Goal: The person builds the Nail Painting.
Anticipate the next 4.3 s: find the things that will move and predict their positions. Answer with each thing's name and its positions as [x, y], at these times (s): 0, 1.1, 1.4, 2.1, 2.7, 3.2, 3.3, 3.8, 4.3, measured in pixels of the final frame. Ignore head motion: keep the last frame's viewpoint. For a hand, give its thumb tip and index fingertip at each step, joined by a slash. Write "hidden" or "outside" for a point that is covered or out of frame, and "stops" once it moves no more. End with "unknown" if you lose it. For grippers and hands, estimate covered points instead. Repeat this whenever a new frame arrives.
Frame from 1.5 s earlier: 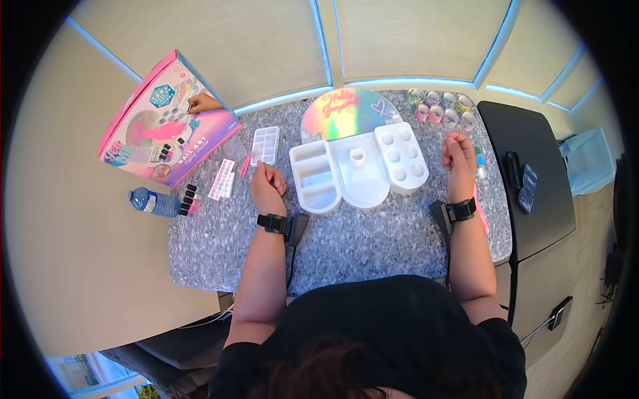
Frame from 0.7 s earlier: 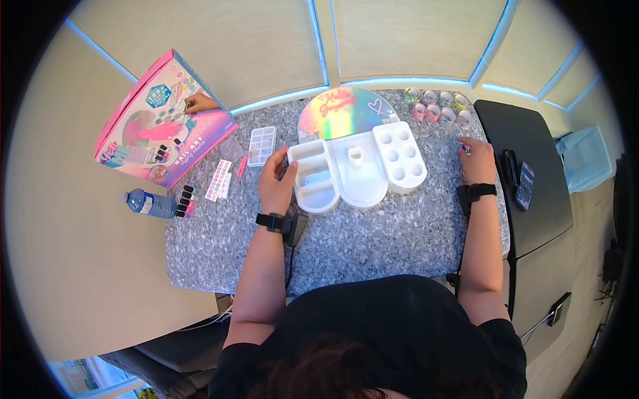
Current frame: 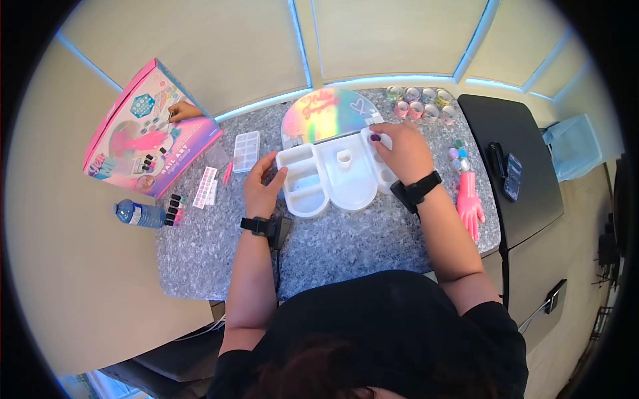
white plastic organizer tray: [345, 170] [349, 175] [354, 180] stops
purple glitter pot: [375, 138] [382, 149] stops
green glitter pot: [458, 144] [456, 144] [459, 140] [399, 143] stops
pink glitter pot: [453, 153] [453, 153] [453, 153] [452, 148] [451, 144] [403, 163] [391, 165] [388, 162] [389, 168]
left hand: [284, 166]/[274, 150] [288, 173]/[278, 154] [293, 184]/[281, 159] [261, 171]/[258, 155] [257, 170]/[269, 156] [237, 174]/[268, 159] [233, 176]/[268, 159] stops
right hand: [376, 138]/[374, 127] [456, 143]/[457, 134] [457, 142]/[458, 132] [404, 147]/[402, 135] [444, 147]/[446, 139] [408, 163]/[408, 155] [397, 168]/[397, 162] [390, 172]/[389, 165] [457, 154]/[465, 146]

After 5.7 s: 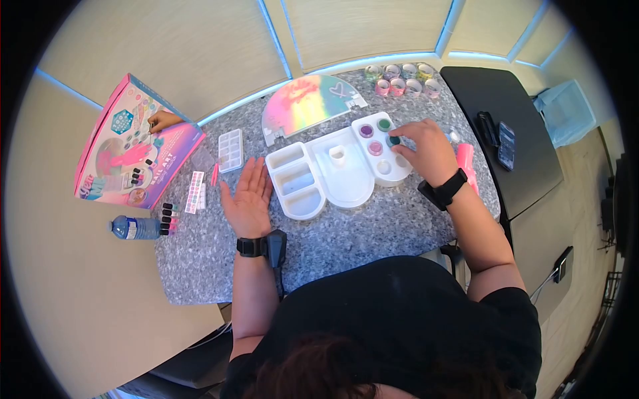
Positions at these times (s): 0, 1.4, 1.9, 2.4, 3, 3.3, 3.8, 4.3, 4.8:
light blue glitter pot: hidden [422, 142] [381, 166] [377, 169] stops
white glitter pot: [453, 137] [453, 137] [453, 137] [452, 138] [405, 159] [403, 160] [396, 165] [384, 170] [384, 170]
left hand: [218, 176]/[252, 156] [218, 177]/[252, 157] [218, 176]/[252, 156] [218, 177]/[253, 156] [218, 177]/[253, 157] [218, 176]/[254, 157] [212, 182]/[237, 160] [173, 184]/[173, 175] [169, 231]/[153, 229]
right hand: [399, 147]/[395, 133] [425, 147]/[428, 134] [390, 173]/[391, 164] [453, 142]/[451, 129] [411, 163]/[404, 152] [409, 165]/[403, 156] [403, 172]/[398, 159] [393, 174]/[389, 150] [379, 181]/[383, 141]

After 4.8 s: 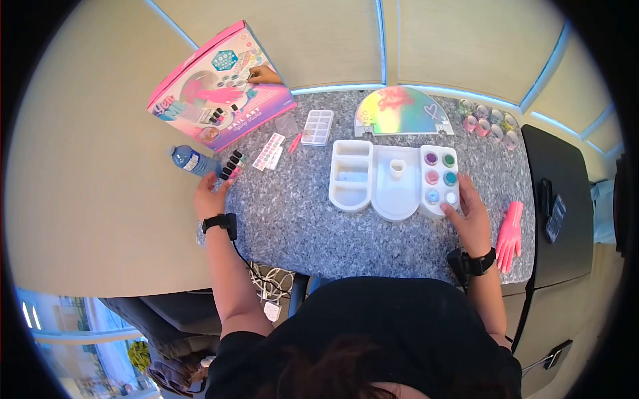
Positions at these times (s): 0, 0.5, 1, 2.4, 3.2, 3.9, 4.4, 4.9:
purple nail polish bottle: [226, 178] [250, 172] [337, 188] hidden [334, 184] stops
hot pink nail polish bottle: [230, 173] [230, 173] [230, 173] [341, 193] [343, 184] stops
light pink nail polish bottle: [234, 167] [234, 167] [234, 167] [234, 167] [229, 165] [343, 198] [352, 189] [356, 190]
left hand: [227, 178]/[212, 170] [258, 171]/[249, 168] [340, 190]/[334, 181] [340, 195]/[337, 185] [240, 156]/[221, 153] [346, 198]/[344, 189] [357, 188]/[353, 183] [357, 189]/[357, 186]
right hand: [442, 207]/[458, 172] [433, 219]/[435, 180] [439, 218]/[439, 186] stops

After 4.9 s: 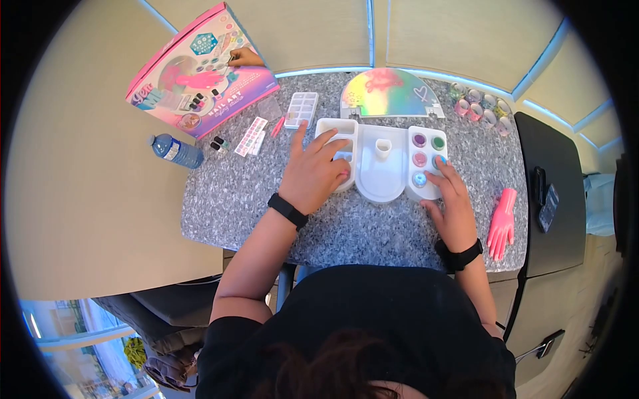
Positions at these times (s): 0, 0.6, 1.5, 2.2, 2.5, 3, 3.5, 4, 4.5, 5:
pale glitter nail polish bottle: [217, 147] [217, 147] [217, 147] [216, 146] [216, 146] [336, 172] [343, 168] [351, 173] stops
mint green nail polish bottle: [222, 142] [222, 142] [222, 142] [222, 142] [222, 142] [222, 142] [222, 142] [218, 140] [314, 167] [328, 176]
left hand: [343, 173]/[343, 171] [324, 172]/[324, 143] [335, 178]/[334, 161] [241, 130]/[223, 121] [221, 151]/[209, 149] [331, 171]/[322, 164] [343, 174]/[341, 165] [220, 134]/[207, 130] [303, 166]/[301, 155] [328, 179]/[332, 174]

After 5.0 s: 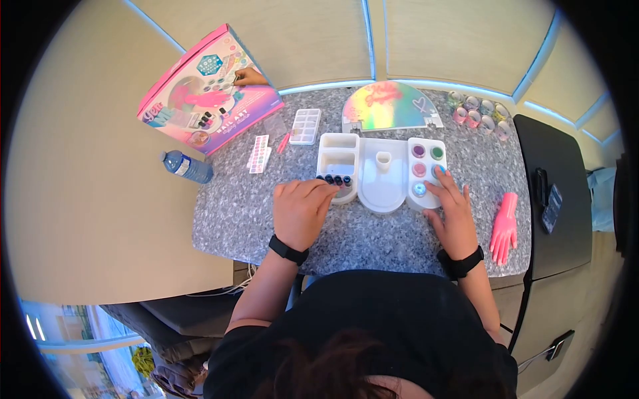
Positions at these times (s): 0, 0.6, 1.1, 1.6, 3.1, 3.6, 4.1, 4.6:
mint green nail polish bottle: [330, 190] [346, 199] stops
greenish coiled nail foil strip: [456, 100] [456, 100] [456, 100] [453, 100] [417, 235] stops
silver coiled nail foil strip: [472, 104] [472, 104] hidden hidden [430, 219] [439, 214] [416, 226] [416, 226]
left hand: [331, 192]/[334, 187] [319, 186]/[318, 177] [307, 199]/[305, 190] [294, 215]/[293, 208] [403, 235]/[414, 223] [412, 231]/[424, 217] [391, 235]/[391, 226] [394, 239]/[399, 225]
right hand: [429, 212]/[428, 184] [434, 208]/[431, 182] [467, 116]/[464, 114] [453, 94]/[456, 93] [424, 239]/[423, 229] [436, 227]/[436, 225] [421, 245]/[426, 238] [423, 246]/[427, 239]

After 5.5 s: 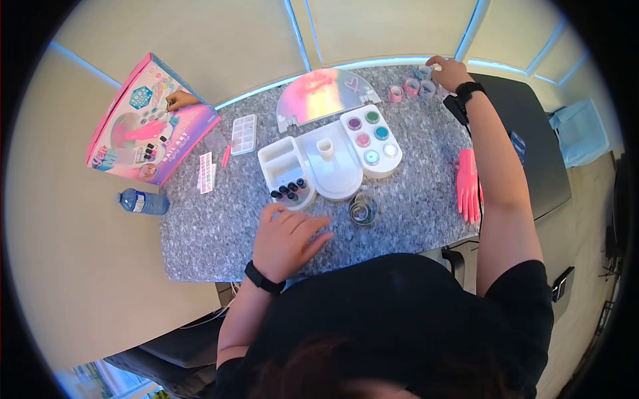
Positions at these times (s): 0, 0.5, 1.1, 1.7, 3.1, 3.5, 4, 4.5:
bluish silver coiled nail foil strip: [424, 72] [410, 52] [409, 196] [371, 212] [371, 208] stops
gold coiled nail foil strip: [437, 68] [425, 54] [416, 179] [420, 176] [420, 176] [421, 171] [381, 211] [375, 209]
left hand: [328, 234]/[326, 222] [313, 234]/[309, 226] [356, 233]/[357, 199] [357, 228]/[356, 214] [364, 226]/[355, 192] [370, 234]/[369, 188] [381, 234]/[382, 202] [351, 220]/[348, 209]
right hand: [432, 70]/[428, 65] [426, 54]/[420, 49] [423, 203]/[416, 198] [388, 225]/[389, 218] [384, 214]/[377, 182] [400, 206]/[403, 177] [398, 220]/[392, 214] [399, 220]/[401, 213]

